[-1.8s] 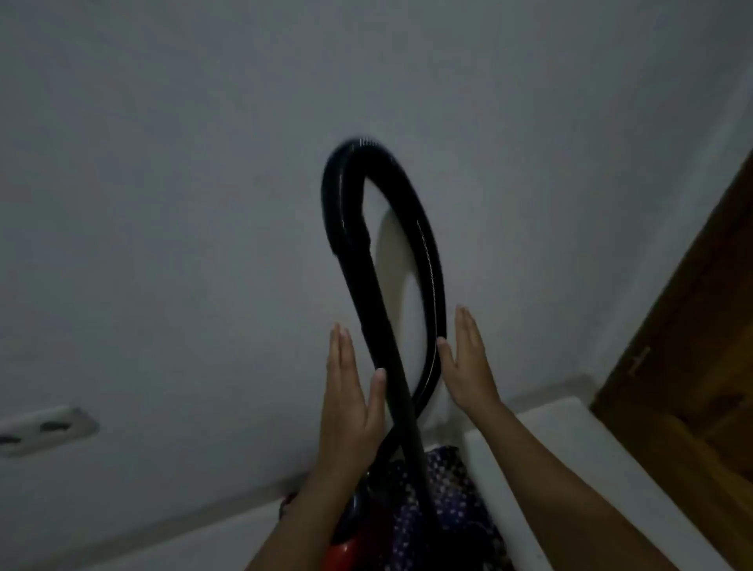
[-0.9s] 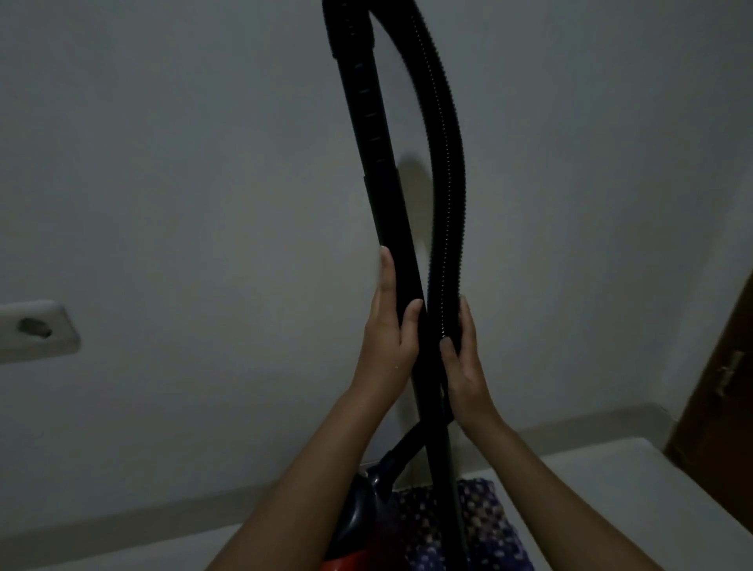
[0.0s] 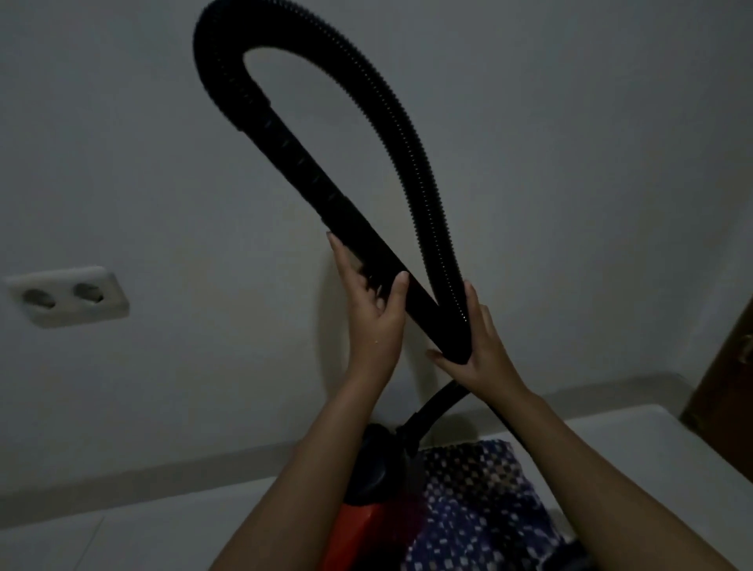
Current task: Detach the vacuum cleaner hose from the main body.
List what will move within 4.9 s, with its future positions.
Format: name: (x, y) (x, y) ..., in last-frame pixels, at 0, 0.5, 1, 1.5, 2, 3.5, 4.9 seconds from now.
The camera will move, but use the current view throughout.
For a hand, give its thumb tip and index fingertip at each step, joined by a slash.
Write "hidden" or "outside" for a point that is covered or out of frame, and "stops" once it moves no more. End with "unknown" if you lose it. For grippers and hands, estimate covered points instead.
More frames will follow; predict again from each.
red and black vacuum cleaner body: (376, 506) (363, 515) (360, 514) (228, 540) hidden outside outside
black vacuum wand with hose and floor head: (400, 283) (391, 300) (375, 282) outside hidden hidden outside
left hand: (400, 275)/(333, 232) (368, 448)/(356, 417) (361, 467)/(370, 425) (258, 436)/(295, 378) outside outside outside
right hand: (422, 349)/(467, 274) (417, 358)/(450, 291) (405, 343)/(434, 273) (299, 114)/outside unknown

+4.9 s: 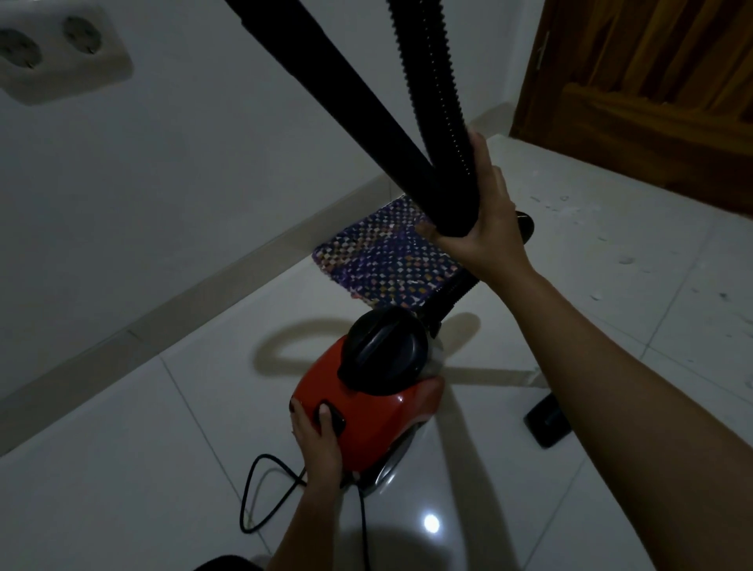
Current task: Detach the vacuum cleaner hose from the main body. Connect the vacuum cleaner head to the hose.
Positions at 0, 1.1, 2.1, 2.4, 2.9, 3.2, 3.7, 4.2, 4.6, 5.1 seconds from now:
black vacuum wand with hose and floor head: (418, 182) (470, 183) (486, 200) (460, 246) (442, 265) (472, 299) (523, 415) (536, 340) (563, 272) (537, 222)
left hand: (322, 404)/(293, 396) (455, 168)/(461, 129) (471, 169)/(481, 156) (449, 234)/(454, 209) (423, 261)/(455, 244) (448, 293)/(467, 273) (523, 480)/(515, 429) (558, 401)/(527, 373) (590, 283)/(570, 273) (542, 221)/(535, 210)
right hand: (419, 216)/(474, 129) (447, 230)/(498, 127) (488, 242)/(512, 186) (463, 269)/(466, 232) (467, 281)/(458, 252) (488, 312)/(486, 282) (523, 383)/(524, 370) (521, 326)/(509, 323) (553, 267)/(545, 267) (526, 226)/(519, 234)

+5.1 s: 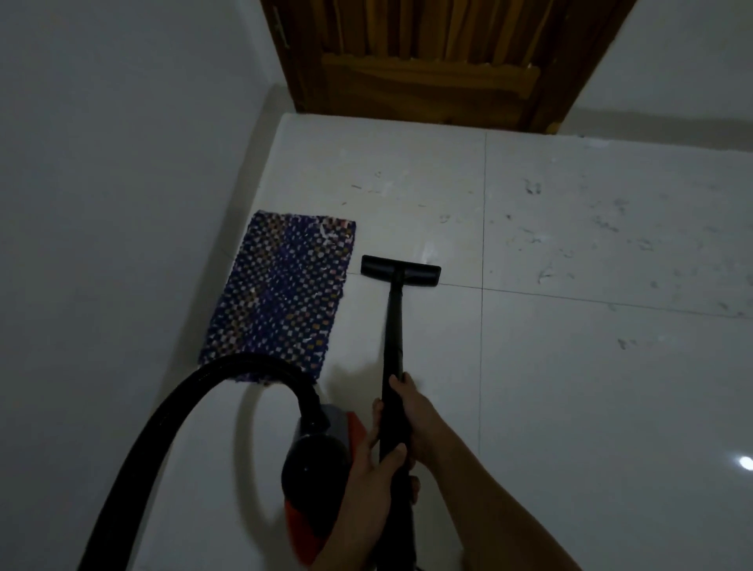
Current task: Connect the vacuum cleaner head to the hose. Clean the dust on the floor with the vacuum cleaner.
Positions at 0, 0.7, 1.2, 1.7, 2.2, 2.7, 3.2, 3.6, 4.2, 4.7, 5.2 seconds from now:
black vacuum wand with hose and floor head: (393, 394) (392, 300) (406, 271) (402, 255) (383, 274) (356, 275) (364, 249) (388, 255) (377, 251) (349, 192) (389, 180)
left hand: (403, 451)/(390, 407) (401, 347)/(393, 338) (411, 306)/(402, 294) (411, 279)/(406, 268) (392, 301)/(388, 287) (364, 296)/(359, 283) (371, 257)/(365, 244) (398, 276)/(398, 266) (381, 271)/(381, 265) (344, 205)/(345, 207) (392, 186)/(390, 196)
right hand: (385, 378)/(382, 374) (386, 296)/(383, 295) (399, 267)/(393, 266) (396, 246)/(391, 246) (379, 269)/(372, 269) (352, 268)/(345, 270) (357, 235)/(352, 237) (384, 254)/(378, 253) (374, 253)/(369, 251) (347, 197)/(343, 194) (391, 193)/(385, 188)

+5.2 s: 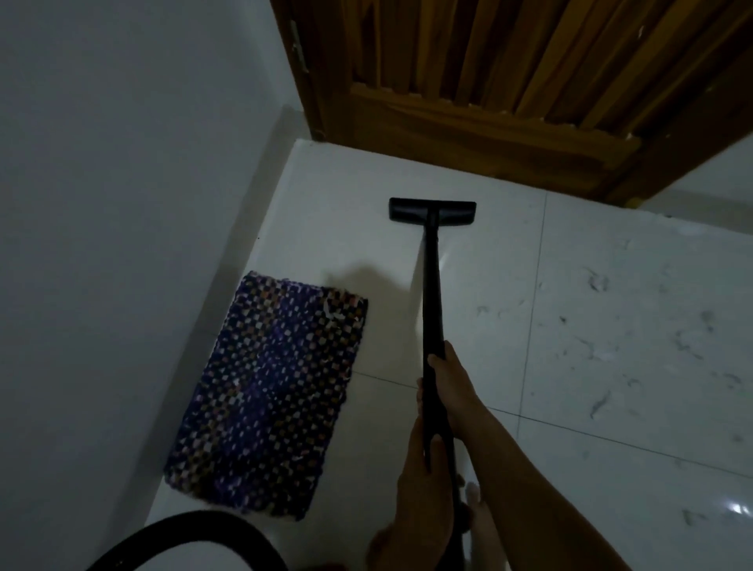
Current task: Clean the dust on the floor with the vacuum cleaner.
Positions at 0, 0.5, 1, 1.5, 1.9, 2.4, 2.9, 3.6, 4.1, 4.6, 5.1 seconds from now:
black vacuum wand with hose and floor head: (433, 359) (483, 356) (530, 321) (583, 341) (586, 371) (571, 461) outside outside outside outside outside
left hand: (441, 418)/(433, 403) (497, 418)/(484, 395) (549, 360)/(538, 343) (611, 393)/(591, 369) (617, 428)/(599, 401) (608, 552)/(587, 502) outside outside outside outside outside
right hand: (430, 359)/(423, 348) (477, 350)/(470, 332) (521, 306)/(517, 291) (570, 330)/(562, 314) (572, 356)/(560, 339) (554, 437)/(543, 416) (567, 548)/(549, 516) outside outside outside outside

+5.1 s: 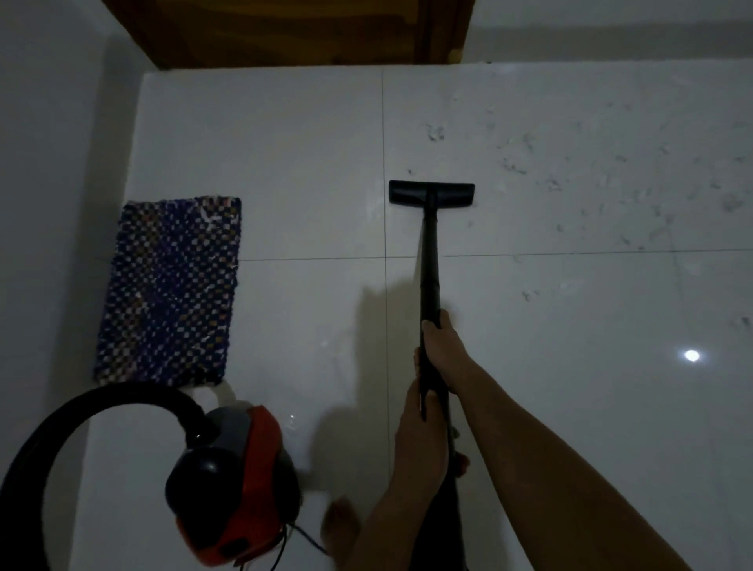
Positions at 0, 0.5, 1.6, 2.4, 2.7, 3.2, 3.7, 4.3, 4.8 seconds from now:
black vacuum wand with hose and floor head: (431, 332) (448, 215) (534, 88) (560, 112) (569, 138) (578, 193) (579, 275) (551, 368) (530, 462)
left hand: (437, 381)/(436, 361) (456, 244)/(453, 238) (553, 97)/(548, 101) (582, 123)/(579, 127) (591, 159)/(589, 163) (601, 227)/(614, 226) (610, 329)/(621, 322) (575, 444)/(567, 422) outside/(551, 557)
right hand: (425, 322)/(426, 307) (442, 219)/(444, 209) (524, 102)/(519, 101) (547, 125)/(542, 125) (554, 153)/(550, 151) (558, 207)/(556, 203) (558, 281)/(555, 271) (535, 367)/(536, 351) (512, 456)/(514, 430)

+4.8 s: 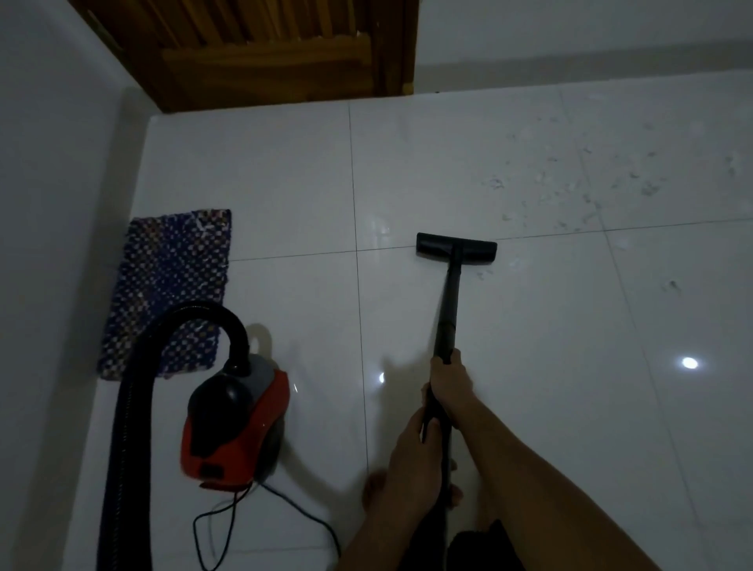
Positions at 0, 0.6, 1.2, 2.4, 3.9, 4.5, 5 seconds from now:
black vacuum wand with hose and floor head: (442, 353) (511, 389) (544, 285) (558, 107) (639, 87) (618, 120) (619, 155)
left hand: (439, 416)/(450, 407) (519, 454)/(532, 446) (559, 321)/(558, 319) (578, 110)/(575, 120) (656, 84)/(654, 89) (637, 125)/(636, 132) (637, 167)/(641, 170)
right hand: (435, 360)/(443, 348) (498, 393)/(506, 380) (529, 290)/(535, 281) (546, 119)/(548, 117) (623, 100)/(624, 104) (602, 133)/(604, 136) (601, 170)/(603, 172)

